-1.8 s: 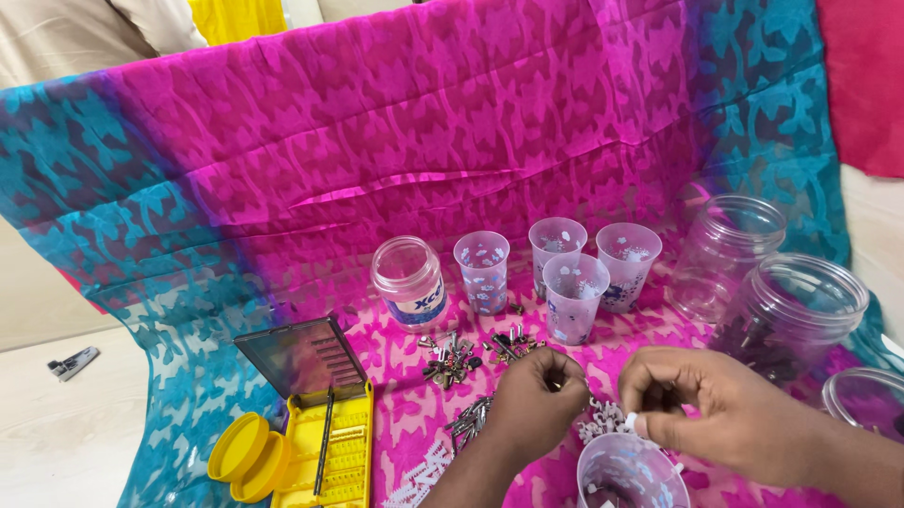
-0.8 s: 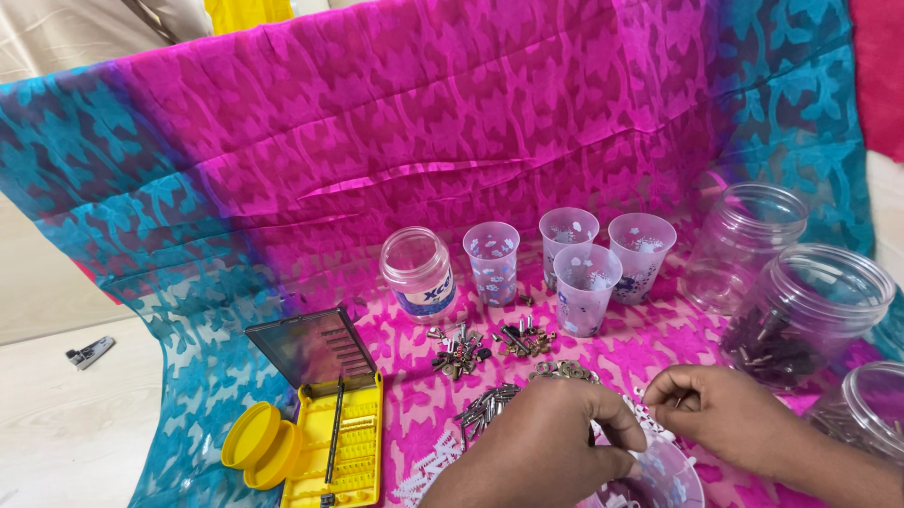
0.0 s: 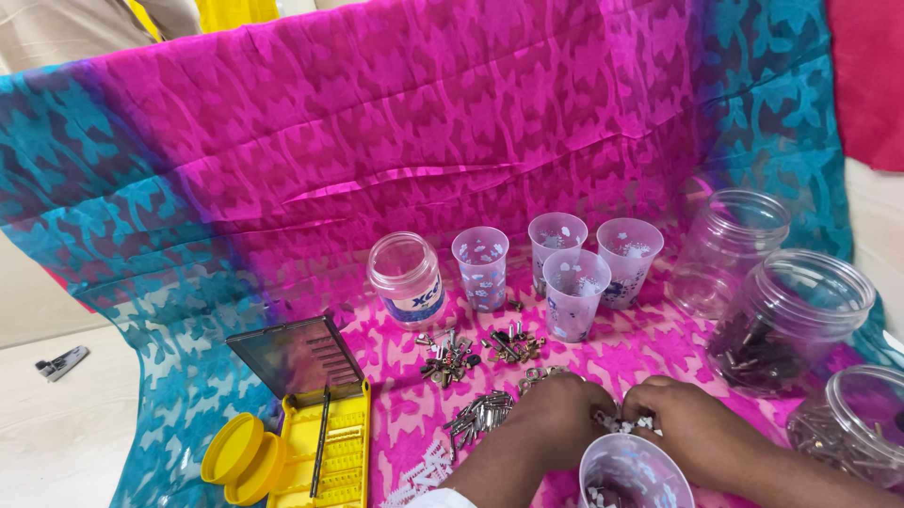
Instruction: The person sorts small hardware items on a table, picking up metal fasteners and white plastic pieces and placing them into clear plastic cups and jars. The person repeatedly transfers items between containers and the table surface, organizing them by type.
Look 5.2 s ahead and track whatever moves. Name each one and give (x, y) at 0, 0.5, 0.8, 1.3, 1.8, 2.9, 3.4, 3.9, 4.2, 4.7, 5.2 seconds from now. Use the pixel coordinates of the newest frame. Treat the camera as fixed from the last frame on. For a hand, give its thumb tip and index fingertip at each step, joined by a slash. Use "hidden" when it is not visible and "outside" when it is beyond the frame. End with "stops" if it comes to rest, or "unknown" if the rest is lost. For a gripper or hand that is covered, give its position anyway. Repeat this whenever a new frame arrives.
left hand: (608, 443)/(610, 415) (602, 441)/(604, 422) (601, 440)/(602, 419) (603, 452)/(593, 427) (601, 443)/(597, 431) (572, 379)/(576, 369) (615, 476)/(625, 450) (606, 439)/(609, 407) (609, 444)/(611, 421) (607, 438)/(601, 421) (596, 406)/(593, 399)
right hand: (626, 440)/(629, 419) (636, 421)/(627, 399) (628, 393)/(632, 379) (637, 471)/(613, 445) (640, 404)/(640, 395) (646, 435)/(637, 410) (646, 416)/(638, 397) (653, 417)/(634, 405) (654, 455)/(624, 438) (642, 457)/(620, 408) (630, 440)/(622, 408)

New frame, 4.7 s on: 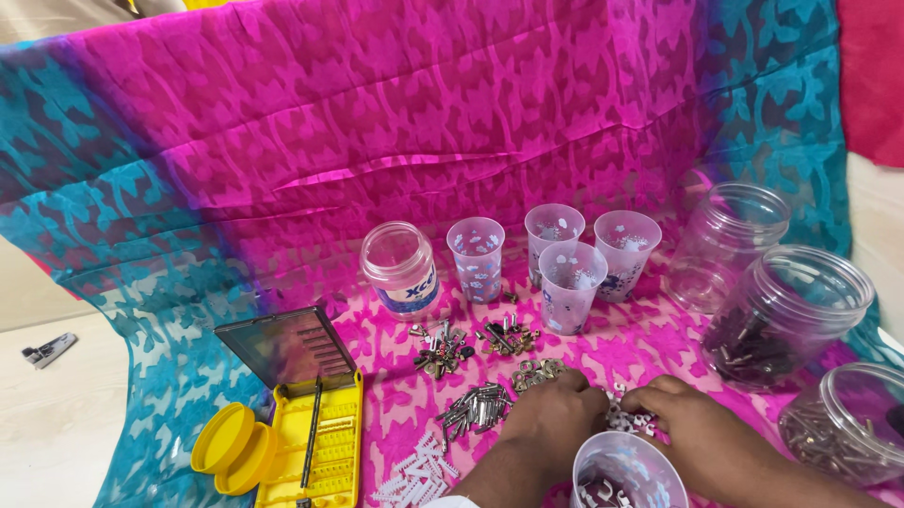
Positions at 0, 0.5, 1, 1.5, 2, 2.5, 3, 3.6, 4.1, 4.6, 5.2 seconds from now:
left hand: (602, 431)/(597, 413) (593, 398)/(590, 392) (589, 414)/(588, 404) (570, 392)/(568, 378) (589, 427)/(590, 403) (577, 422)/(578, 413) (578, 414)/(578, 399) (574, 408)/(579, 396) (569, 369)/(583, 363) (602, 428)/(598, 397) (586, 429)/(584, 414)
right hand: (638, 449)/(617, 400) (626, 432)/(618, 400) (623, 431)/(629, 410) (620, 432)/(623, 408) (628, 393)/(629, 389) (651, 439)/(642, 427) (650, 407)/(645, 393) (626, 427)/(622, 401) (628, 428)/(619, 400) (628, 439)/(620, 408) (630, 406)/(627, 393)

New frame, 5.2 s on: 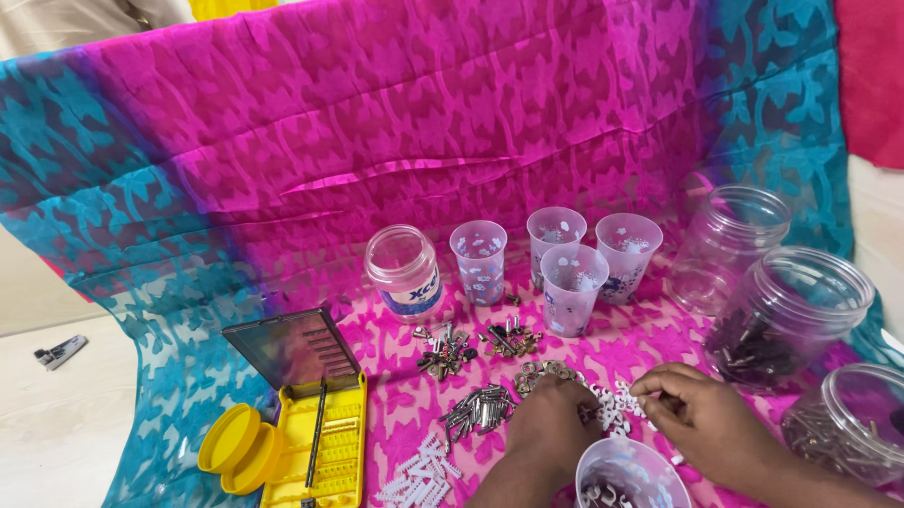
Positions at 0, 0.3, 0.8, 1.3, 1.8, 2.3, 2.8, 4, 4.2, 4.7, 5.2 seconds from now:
left hand: (593, 429)/(591, 414) (601, 434)/(598, 416) (586, 402)/(587, 395) (624, 448)/(616, 441) (595, 409)/(590, 392) (601, 417)/(602, 401) (619, 435)/(623, 403) (617, 458)/(628, 448) (612, 430)/(615, 421) (619, 423)/(626, 399) (616, 420)/(625, 407)
right hand: (638, 406)/(634, 393) (674, 401)/(657, 389) (660, 415)/(650, 399) (647, 425)/(635, 404) (648, 423)/(642, 384) (656, 384)/(654, 367) (657, 456)/(639, 442) (649, 413)/(640, 389) (644, 412)/(638, 389) (650, 422)/(639, 398) (679, 381)/(670, 373)

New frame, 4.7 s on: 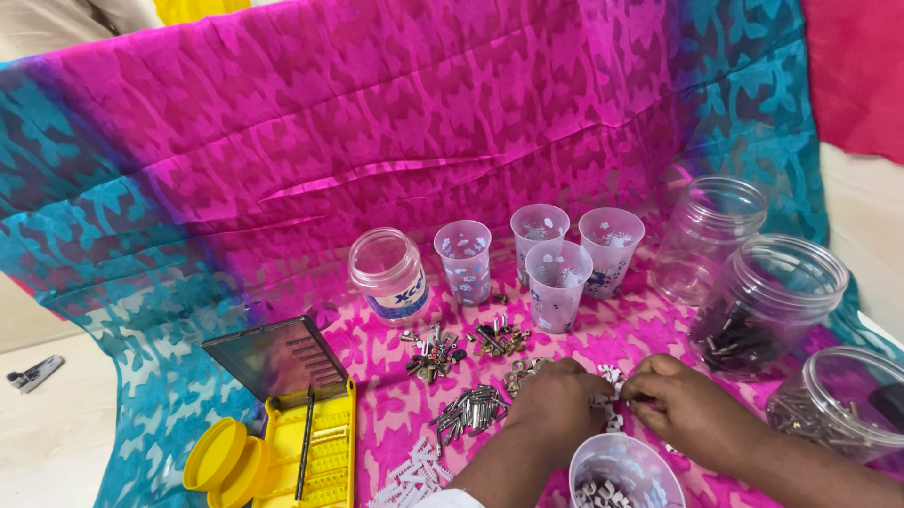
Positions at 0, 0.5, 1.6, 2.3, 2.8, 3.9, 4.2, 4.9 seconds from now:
left hand: (601, 418)/(608, 394) (599, 415)/(607, 401) (622, 437)/(619, 423) (601, 386)/(601, 363) (595, 410)/(604, 387) (569, 368)/(575, 365) (613, 455)/(625, 437) (609, 406)/(613, 383)
right hand: (632, 415)/(620, 392) (657, 374)/(648, 366) (629, 425)/(620, 380) (640, 396)/(629, 373) (653, 404)/(626, 369) (646, 408)/(643, 384) (633, 409)/(625, 363) (639, 395)/(638, 378)

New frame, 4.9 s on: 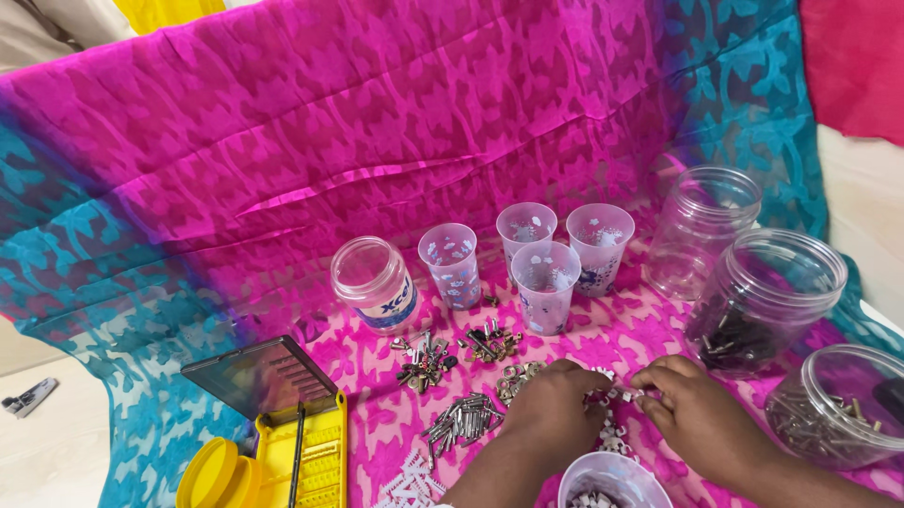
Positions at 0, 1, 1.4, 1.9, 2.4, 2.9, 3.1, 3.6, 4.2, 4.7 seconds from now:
left hand: (599, 413)/(604, 389) (614, 434)/(609, 407) (605, 424)/(601, 404) (581, 389)/(579, 385) (620, 505)/(615, 440) (648, 438)/(646, 424) (671, 418)/(665, 408) (632, 392)/(620, 365) (627, 401)/(616, 385) (602, 367)/(590, 353)
right hand: (632, 400)/(631, 381) outside/(615, 492) (631, 477)/(615, 454) (636, 426)/(614, 368) (630, 412)/(613, 370) (649, 400)/(635, 368) (654, 385)/(642, 356) (671, 363)/(661, 355) (690, 477)/(634, 448) (676, 461)/(613, 404)

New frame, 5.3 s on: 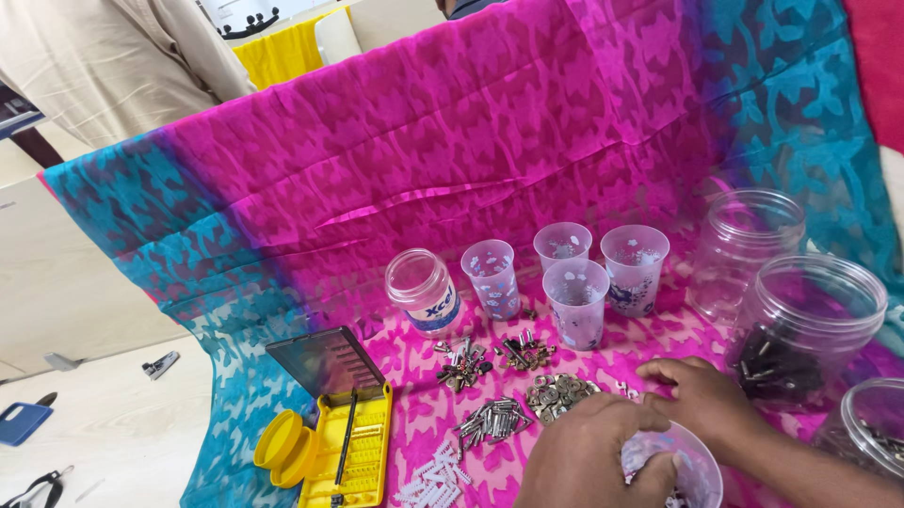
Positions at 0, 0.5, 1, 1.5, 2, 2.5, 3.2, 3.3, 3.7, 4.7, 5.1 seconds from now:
left hand: (670, 467)/(661, 420) (620, 425)/(621, 421) (622, 425)/(622, 421) (620, 419)/(622, 417) (598, 403)/(601, 426) (634, 447)/(640, 412) (626, 455)/(627, 411) (619, 454)/(622, 414) (608, 418)/(611, 407) (666, 484)/(671, 451) (605, 408)/(601, 385)
right hand: (638, 395)/(639, 370) (637, 407)/(635, 398) (644, 414)/(656, 403) (671, 364)/(672, 372) outside/(611, 397) outside/(619, 412) outside/(610, 408) (626, 464)/(613, 393) (646, 394)/(642, 378) (642, 411)/(642, 395) (650, 389)/(641, 375)

